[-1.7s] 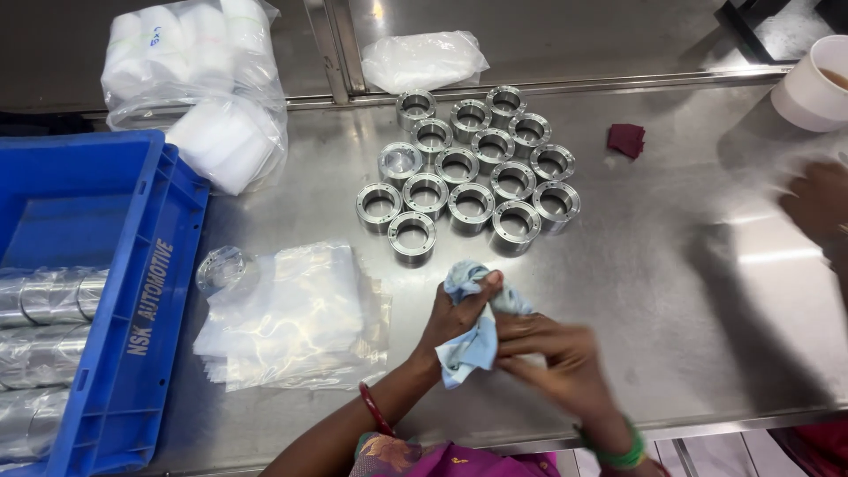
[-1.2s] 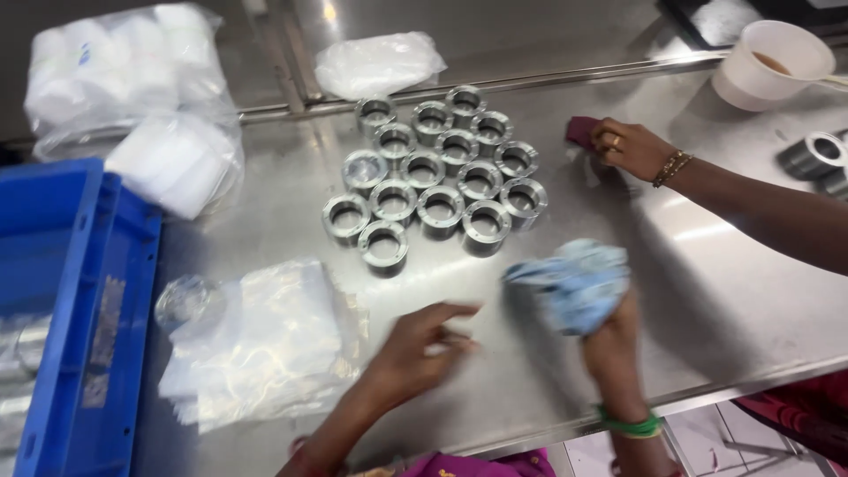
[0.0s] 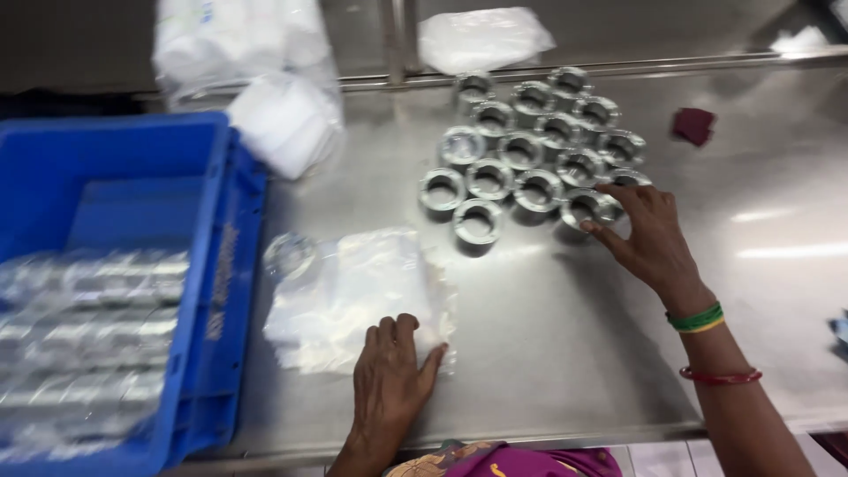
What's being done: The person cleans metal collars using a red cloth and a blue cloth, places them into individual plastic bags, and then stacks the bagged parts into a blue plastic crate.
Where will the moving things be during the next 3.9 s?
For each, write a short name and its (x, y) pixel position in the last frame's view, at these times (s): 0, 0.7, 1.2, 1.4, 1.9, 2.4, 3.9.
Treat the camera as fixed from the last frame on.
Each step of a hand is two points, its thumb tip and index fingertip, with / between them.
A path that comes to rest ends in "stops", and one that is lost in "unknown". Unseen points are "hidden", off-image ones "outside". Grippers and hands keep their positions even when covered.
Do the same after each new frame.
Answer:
steel collar: (584, 212) (562, 244) (557, 280) (525, 314) (467, 304) (516, 298) (343, 169)
clear plastic bag: (384, 291) (395, 283) (472, 292) (478, 307) (485, 292) (520, 308) (343, 169)
left hand: (438, 349)/(408, 330) (437, 321)/(429, 312) (502, 320)/(488, 315) (492, 307)/(492, 320) (548, 290)/(534, 300) (507, 310)/(494, 284) (481, 332)/(473, 328)
right hand: (588, 228)/(604, 186) (534, 265)/(566, 214) (547, 294)/(542, 247) (525, 316)/(520, 278) (514, 327)/(521, 274) (526, 320)/(518, 309) (445, 245)/(448, 189)

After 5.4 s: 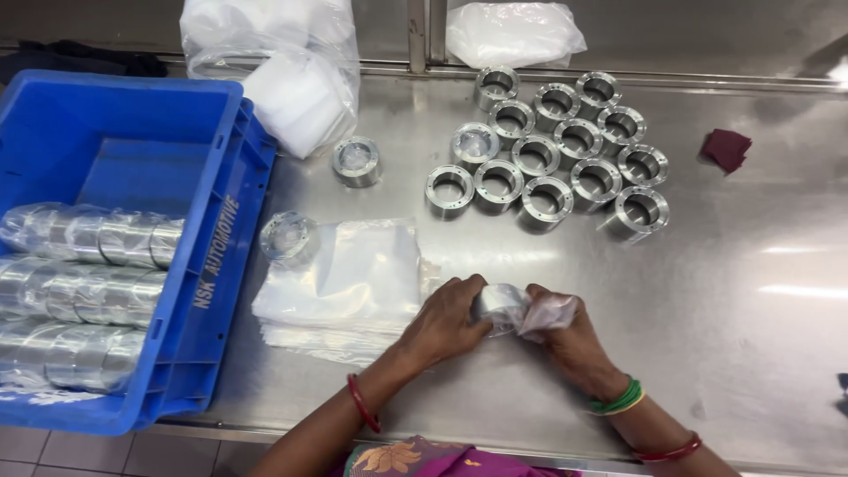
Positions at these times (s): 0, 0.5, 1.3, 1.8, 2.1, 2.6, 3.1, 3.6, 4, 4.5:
steel collar: (500, 306) (528, 311) (414, 169) stops
steel collar: (449, 191) (449, 191) (459, 190) (518, 307) (489, 334) (448, 309) (501, 291) (532, 277) (442, 211) (442, 211)
steel collar: (498, 186) (498, 186) (498, 186) (498, 186) (498, 186) (498, 186) (498, 186) (498, 186) (514, 195) (520, 304)
clear plastic bag: (523, 310) (529, 311) (414, 169) stops
clear plastic bag: hidden hidden (406, 300) (458, 304) (453, 316) (464, 305) (506, 305) (533, 277) (442, 211) (442, 211)
left hand: (493, 328)/(483, 289) (525, 336)/(506, 315) (422, 311)/(412, 313) (473, 336)/(463, 339) (463, 322)/(462, 336) (532, 316)/(524, 319) (498, 308)/(487, 281) (460, 314)/(435, 269) (407, 299)/(405, 297) (417, 306)/(401, 284)
right hand: (525, 320)/(523, 321) (518, 322)/(540, 285) (439, 194)/(439, 164) (509, 335)/(518, 273) (489, 336)/(495, 299) (497, 333)/(507, 291) (525, 329)/(510, 308) (518, 254)/(535, 239) (465, 181)/(491, 140) (494, 316)/(502, 258)

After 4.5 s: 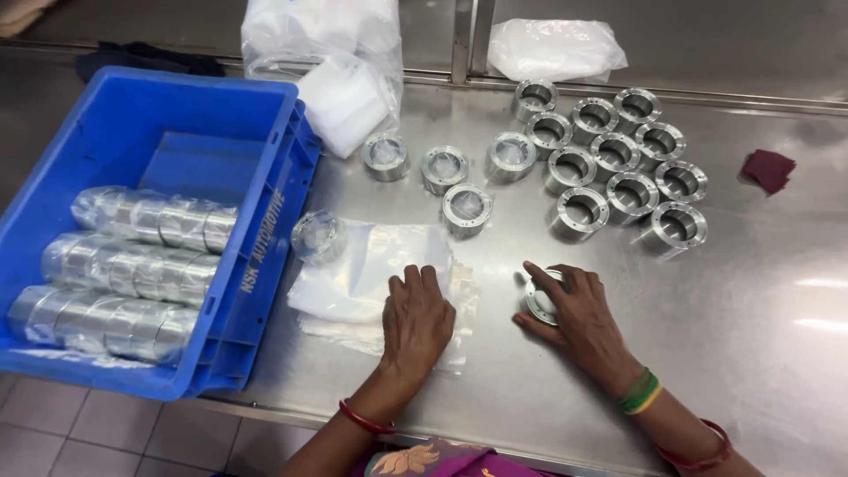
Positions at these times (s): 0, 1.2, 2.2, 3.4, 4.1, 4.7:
steel collar: (547, 299) (474, 306) (578, 296) (533, 229) stops
steel collar: (580, 215) (580, 215) (580, 215) (666, 292) (546, 325) (573, 304)
clear plastic bag: (431, 285) (503, 305) (577, 297) (533, 229) stops
clear plastic bag: hidden hidden hidden (551, 312) (578, 331) (578, 321)
left hand: (443, 301)/(430, 278) (549, 305)/(540, 311) (515, 366)/(521, 329) (564, 330)/(553, 330) (572, 308)/(563, 311) (549, 331)/(540, 299)
right hand: (519, 318)/(531, 261) (519, 339)/(530, 301) (560, 298)/(576, 276) (625, 309)/(653, 266) (562, 350)/(583, 296) (573, 338)/(571, 337)

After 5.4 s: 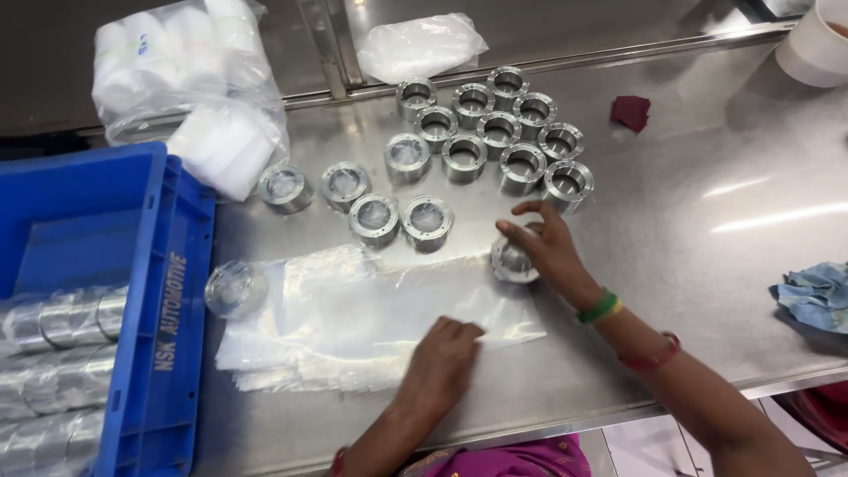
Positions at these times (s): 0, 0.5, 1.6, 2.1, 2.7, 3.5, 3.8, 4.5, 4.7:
steel collar: (517, 258) (443, 202) stops
steel collar: (566, 186) (561, 186) (439, 320) (488, 286) (528, 263) (453, 250) stops
steel collar: (522, 168) (522, 168) (522, 168) (522, 168) (522, 168) (507, 225) (528, 287) (506, 298) (500, 301)
clear plastic bag: (517, 258) (443, 202) stops
clear plastic bag: hidden (455, 305) (448, 312) (500, 296) (527, 264) (453, 250) stops
clear plastic bag: hidden hidden hidden hidden hidden (445, 314) (451, 309) (522, 301) (513, 300)
left hand: (485, 353)/(486, 338) (497, 321)/(497, 312) (509, 292)/(501, 297) (497, 304)/(470, 279) (510, 366)/(505, 338) (486, 324)/(481, 322) (485, 312)/(485, 324) (526, 299)/(518, 288) (501, 320)/(479, 273)
right hand: (503, 225)/(513, 213) (526, 198)/(568, 148) (482, 320)/(486, 294) (514, 310)/(501, 288) (515, 231)/(524, 227) (487, 246)/(507, 196) (528, 286)/(520, 240) (511, 313)/(515, 295) (529, 303)/(522, 285)

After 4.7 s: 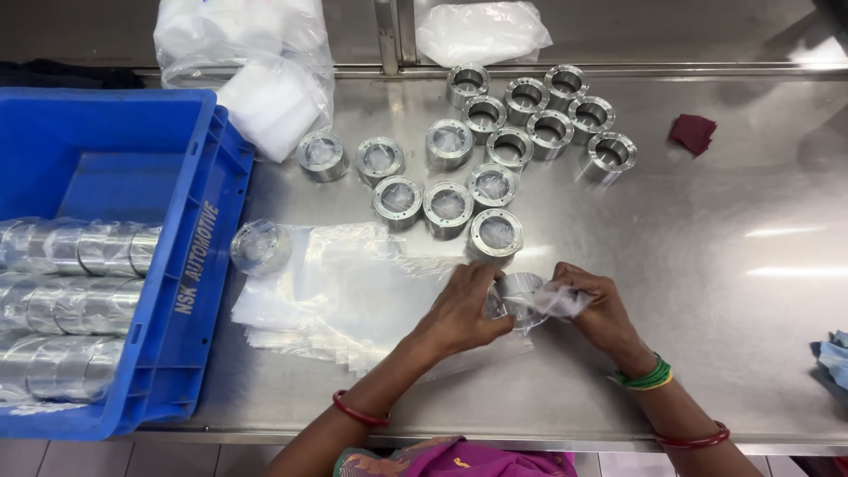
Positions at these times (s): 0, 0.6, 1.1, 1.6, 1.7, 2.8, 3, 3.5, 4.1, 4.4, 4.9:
steel collar: (519, 299) (548, 281) (528, 223) (534, 212) stops
steel collar: (608, 156) (608, 156) (608, 156) (584, 208) (578, 252) (528, 298) (537, 291) (591, 279) (584, 216) stops
steel collar: (590, 118) (590, 118) (590, 118) (590, 118) (590, 118) (590, 118) (590, 118) (590, 118) (579, 108) (615, 160) (566, 349)
clear plastic bag: (533, 301) (549, 280) (528, 224) (534, 212) stops
clear plastic bag: hidden hidden hidden (475, 317) (476, 312) (544, 311) (545, 308) (591, 279) (584, 216) stops
clear plastic bag: hidden hidden hidden hidden hidden hidden hidden hidden (465, 321) (473, 315) (514, 345)
left hand: (515, 319)/(503, 268) (550, 319)/(524, 282) (493, 326)/(491, 318) (507, 357)/(494, 347) (508, 343)/(500, 334) (514, 317)/(504, 275) (527, 307)/(522, 272) (521, 375)/(511, 312) (489, 354)/(491, 352) (497, 348)/(484, 339) (512, 333)/(506, 343)
right hand: (546, 308)/(542, 289) (531, 297)/(552, 268) (547, 184)/(547, 183) (565, 227)/(601, 183) (560, 265)/(588, 218) (546, 308)/(546, 306) (545, 327)/(533, 307) (581, 256)/(591, 241) (561, 121)/(568, 100) (587, 170)/(596, 148) (555, 360)/(562, 310)

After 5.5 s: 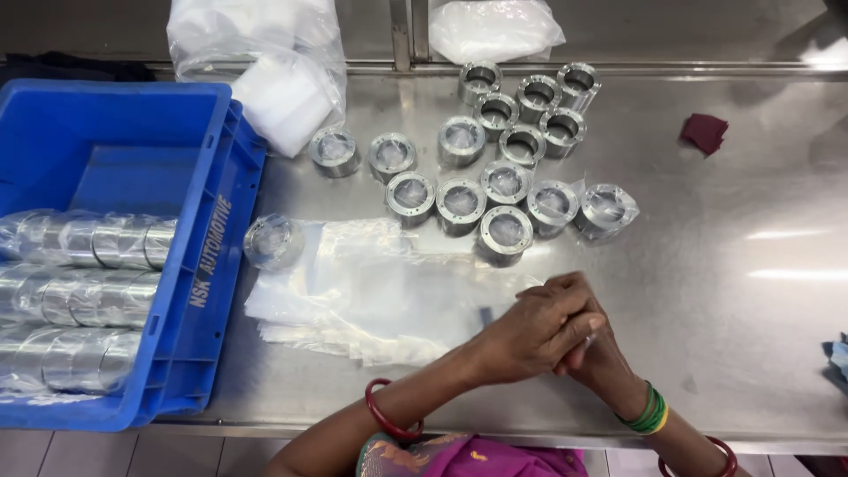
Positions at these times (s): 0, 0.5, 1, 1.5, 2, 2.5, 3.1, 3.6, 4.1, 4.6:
steel collar: (496, 319) (529, 301) (583, 318) (558, 269) (549, 256) stops
steel collar: (560, 133) (560, 133) (560, 133) (560, 133) (565, 131) (654, 297) (530, 330) (497, 313) (548, 305) (586, 287)
clear plastic bag: (510, 321) (539, 318) (584, 316) (558, 268) (549, 256) stops
clear plastic bag: hidden hidden hidden hidden (475, 324) (476, 322) (485, 338) (513, 324) (550, 320) (586, 291)
left hand: (589, 319)/(580, 321) (516, 312)/(505, 284) (550, 330)/(548, 326) (534, 363)/(530, 351) (531, 357)/(519, 349) (537, 343)/(523, 347) (492, 327)/(483, 328) (569, 358)/(566, 344) (551, 323)/(535, 284) (460, 359)/(485, 325)
right hand: (537, 325)/(544, 306) (551, 335)/(529, 312) (560, 334)/(583, 307) (553, 254)/(551, 242) (548, 142)/(556, 132) (629, 310)/(662, 265) (518, 325)/(536, 293) (535, 343)/(532, 310) (558, 340)/(553, 315) (582, 266)/(596, 245)

